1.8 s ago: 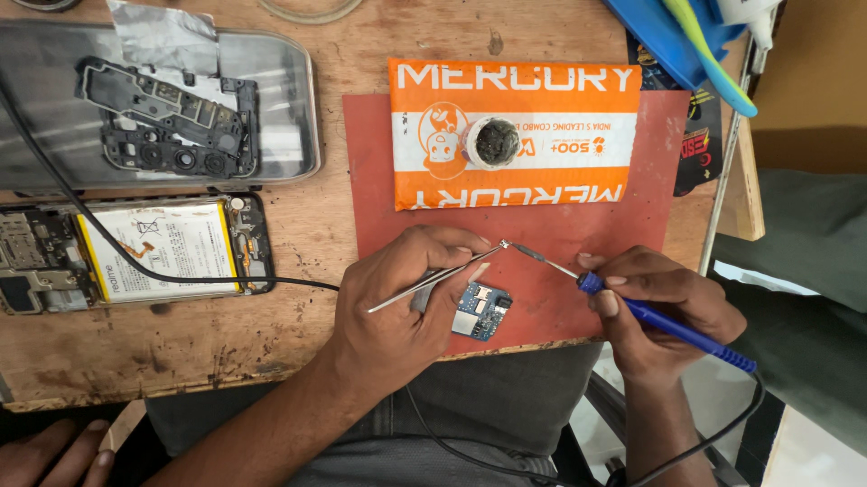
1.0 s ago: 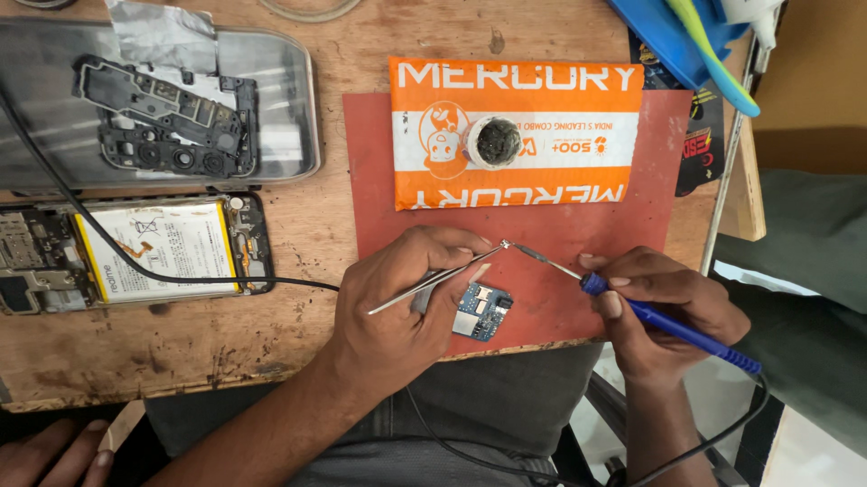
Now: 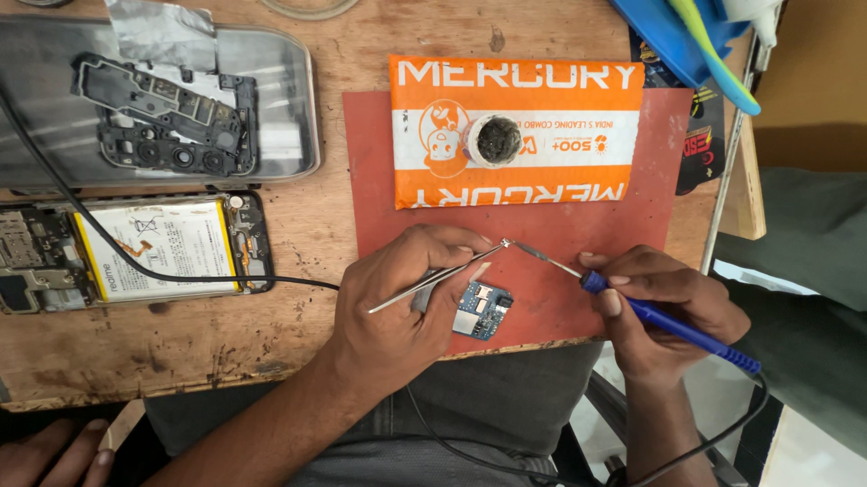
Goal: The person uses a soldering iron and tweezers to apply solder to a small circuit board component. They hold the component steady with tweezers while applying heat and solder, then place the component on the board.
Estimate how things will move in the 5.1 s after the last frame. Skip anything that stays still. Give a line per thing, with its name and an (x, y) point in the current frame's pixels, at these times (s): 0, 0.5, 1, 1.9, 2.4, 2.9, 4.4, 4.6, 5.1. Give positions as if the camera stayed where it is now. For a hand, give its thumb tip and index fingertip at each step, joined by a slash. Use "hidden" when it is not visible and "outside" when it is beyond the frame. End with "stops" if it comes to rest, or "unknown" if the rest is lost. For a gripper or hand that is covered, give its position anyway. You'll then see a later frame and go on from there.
blue-handled soldering iron: (638, 307) (656, 305) (623, 334) (588, 374) (629, 394) (637, 373) (453, 358) stops
metal tweezers: (433, 279) (431, 283) (436, 277) (446, 268) (540, 341) (604, 338) (586, 323) (577, 322) (569, 318)
left hand: (475, 266)/(455, 257) (477, 269)/(458, 262) (476, 265)/(461, 255) (486, 296)/(470, 274) (531, 389)/(527, 347) (582, 416)/(559, 385) (403, 413)/(415, 373) (406, 407)/(419, 364) (442, 385)/(426, 370)
right hand: (606, 283)/(621, 289) (628, 271)/(641, 288) (595, 303)/(618, 310) (577, 360)/(581, 356) (564, 387)/(598, 354) (586, 345)/(608, 329) (589, 336)/(592, 299) (573, 333)/(584, 290) (557, 330)/(567, 285)

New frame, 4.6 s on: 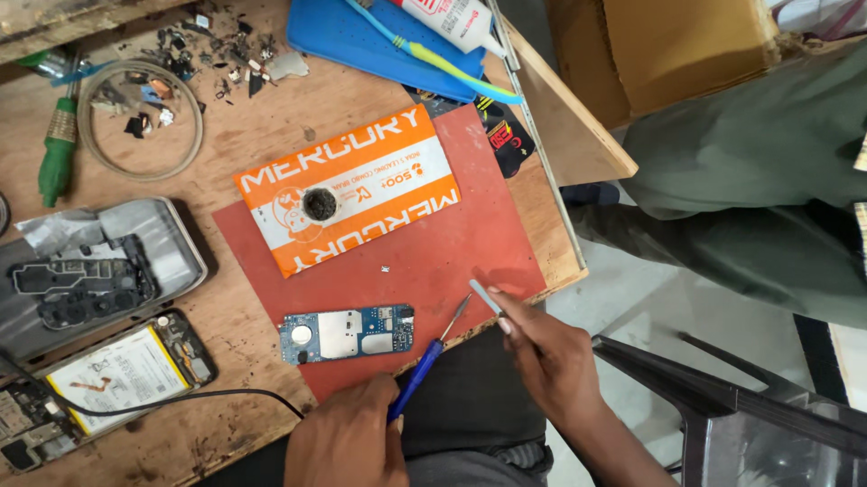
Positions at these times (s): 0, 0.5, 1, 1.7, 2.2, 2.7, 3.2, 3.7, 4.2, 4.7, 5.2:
blue-handled soldering iron: (420, 371) (424, 373) (424, 376) (422, 377) (419, 378) (416, 384) (510, 374) (519, 355) (515, 355) (507, 350) (503, 354)
metal tweezers: (503, 315) (497, 314) (497, 321) (501, 317) (499, 311) (500, 324) (618, 288) (582, 291) (586, 294) (601, 281) (596, 285)
left hand: (388, 432)/(390, 391) (419, 404)/(402, 395) (407, 409)/(402, 405) (397, 420)/(401, 407) (394, 415)/(397, 405) (392, 423)/(394, 407) (512, 402)/(485, 407) (521, 370)/(501, 395) (516, 366)/(498, 389) (508, 362)/(493, 374) (501, 367)/(489, 383)
right hand: (506, 325)/(497, 286) (495, 327)/(481, 287) (508, 329)/(486, 294) (516, 328)/(486, 289) (523, 334)/(487, 288) (524, 335)/(492, 301) (613, 288)/(616, 272) (579, 287)/(583, 284) (585, 284)/(588, 287) (595, 277)/(596, 278) (591, 279)/(589, 280)

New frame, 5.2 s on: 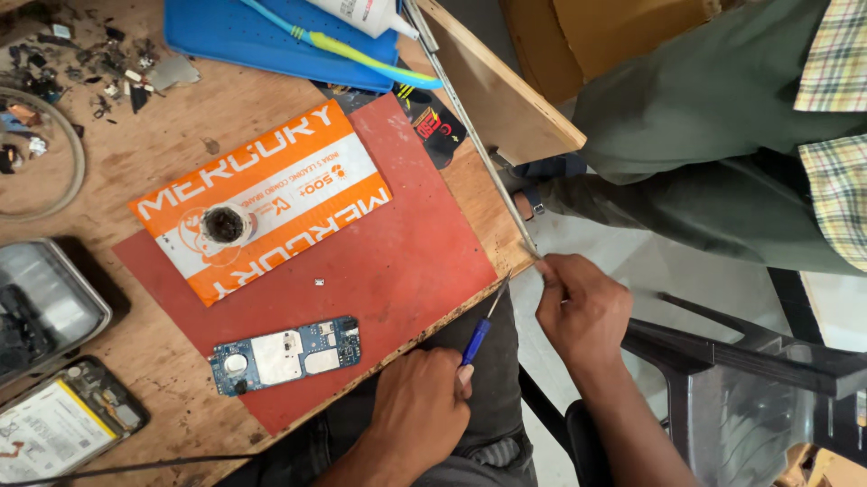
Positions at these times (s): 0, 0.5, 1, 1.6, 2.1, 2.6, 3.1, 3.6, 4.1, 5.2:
metal tweezers: (550, 272) (549, 266) (544, 282) (544, 272) (537, 280) (542, 271) (531, 277) (541, 272) (543, 266) (535, 260)
left hand: (468, 371)/(459, 390) (465, 369)/(459, 385) (467, 370)/(452, 384) (470, 368)/(450, 379) (466, 370)/(451, 383) (465, 364)/(450, 379) (466, 364)/(450, 378) (468, 365)/(449, 375) (466, 363)/(450, 376) (457, 375)/(446, 386)
right hand: (545, 266)/(543, 268) (541, 266)/(539, 269) (539, 272)/(542, 279) (540, 267)/(543, 273) (529, 271)/(533, 276) (542, 267)/(538, 275) (528, 272)/(530, 276) (535, 273)/(535, 279) (537, 267)/(538, 273) (542, 253)/(542, 253)

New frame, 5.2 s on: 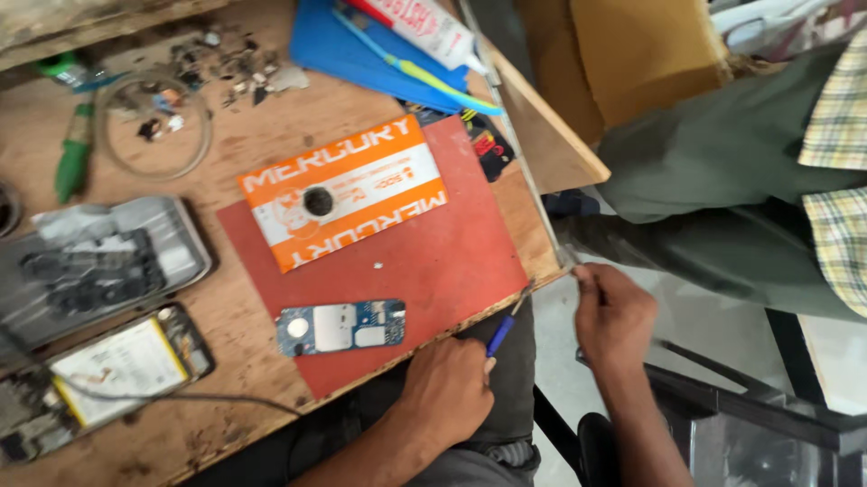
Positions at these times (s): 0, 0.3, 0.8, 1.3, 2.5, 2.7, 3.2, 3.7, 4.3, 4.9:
blue-handled soldering iron: (493, 348) (495, 372) (456, 370) (520, 378) (576, 365) (560, 352) (488, 320) (473, 313) stops
metal tweezers: (581, 273) (587, 264) (459, 303) (448, 300) (418, 354) (331, 355) (284, 328) (302, 321) (302, 314) (302, 313)
left hand: (490, 371)/(478, 380) (483, 403)/(475, 421) (460, 406)/(447, 435) (489, 396)/(458, 404) (415, 358)/(422, 341) (368, 341)/(362, 329) (315, 315)/(311, 305) (325, 309)/(321, 293) (326, 303)/(324, 288) (327, 302)/(325, 287)
right hand: (587, 268)/(585, 269) (582, 271)/(594, 240) (482, 326)/(475, 310) (497, 355)/(503, 341) (564, 366)/(585, 336) (539, 349)/(557, 325) (467, 312)/(471, 304) (456, 311)/(459, 300) (456, 307)/(459, 294) (456, 304)/(460, 292)

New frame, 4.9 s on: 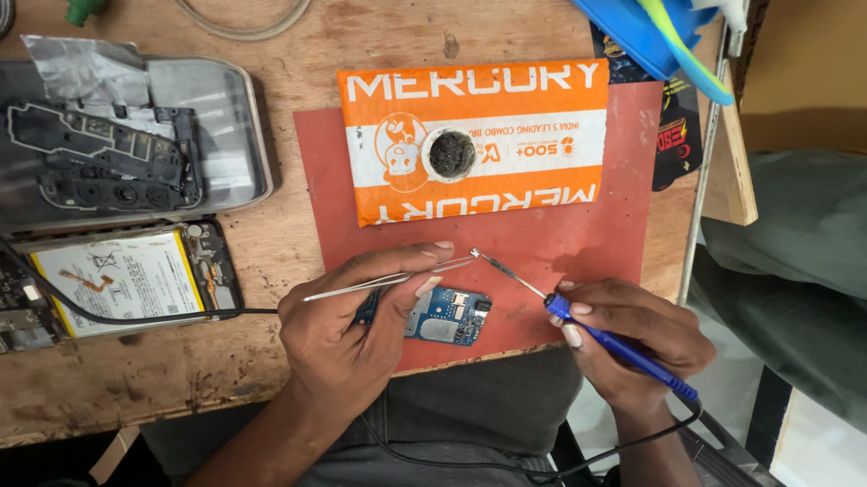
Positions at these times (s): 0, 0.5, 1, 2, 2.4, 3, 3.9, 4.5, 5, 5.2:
blue-handled soldering iron: (593, 331) (594, 329) (593, 328) (594, 328) (604, 327) (636, 368) (625, 357) stops
metal tweezers: (387, 280) (387, 279) (388, 279) (384, 279) (385, 279) (427, 311) (409, 313) stops
left hand: (422, 272)/(428, 251) (422, 271)/(427, 250) (422, 271)/(427, 250) (421, 268)/(425, 250) (419, 269)/(425, 251) (436, 325)/(433, 285) (437, 342)/(430, 267) (437, 337)/(428, 273) stops
right hand: (564, 318)/(580, 307) (566, 316)/(579, 306) (564, 316)/(580, 304) (565, 316)/(582, 305) (578, 316)/(591, 307) (598, 354)/(611, 343) (592, 343)/(605, 339) stops

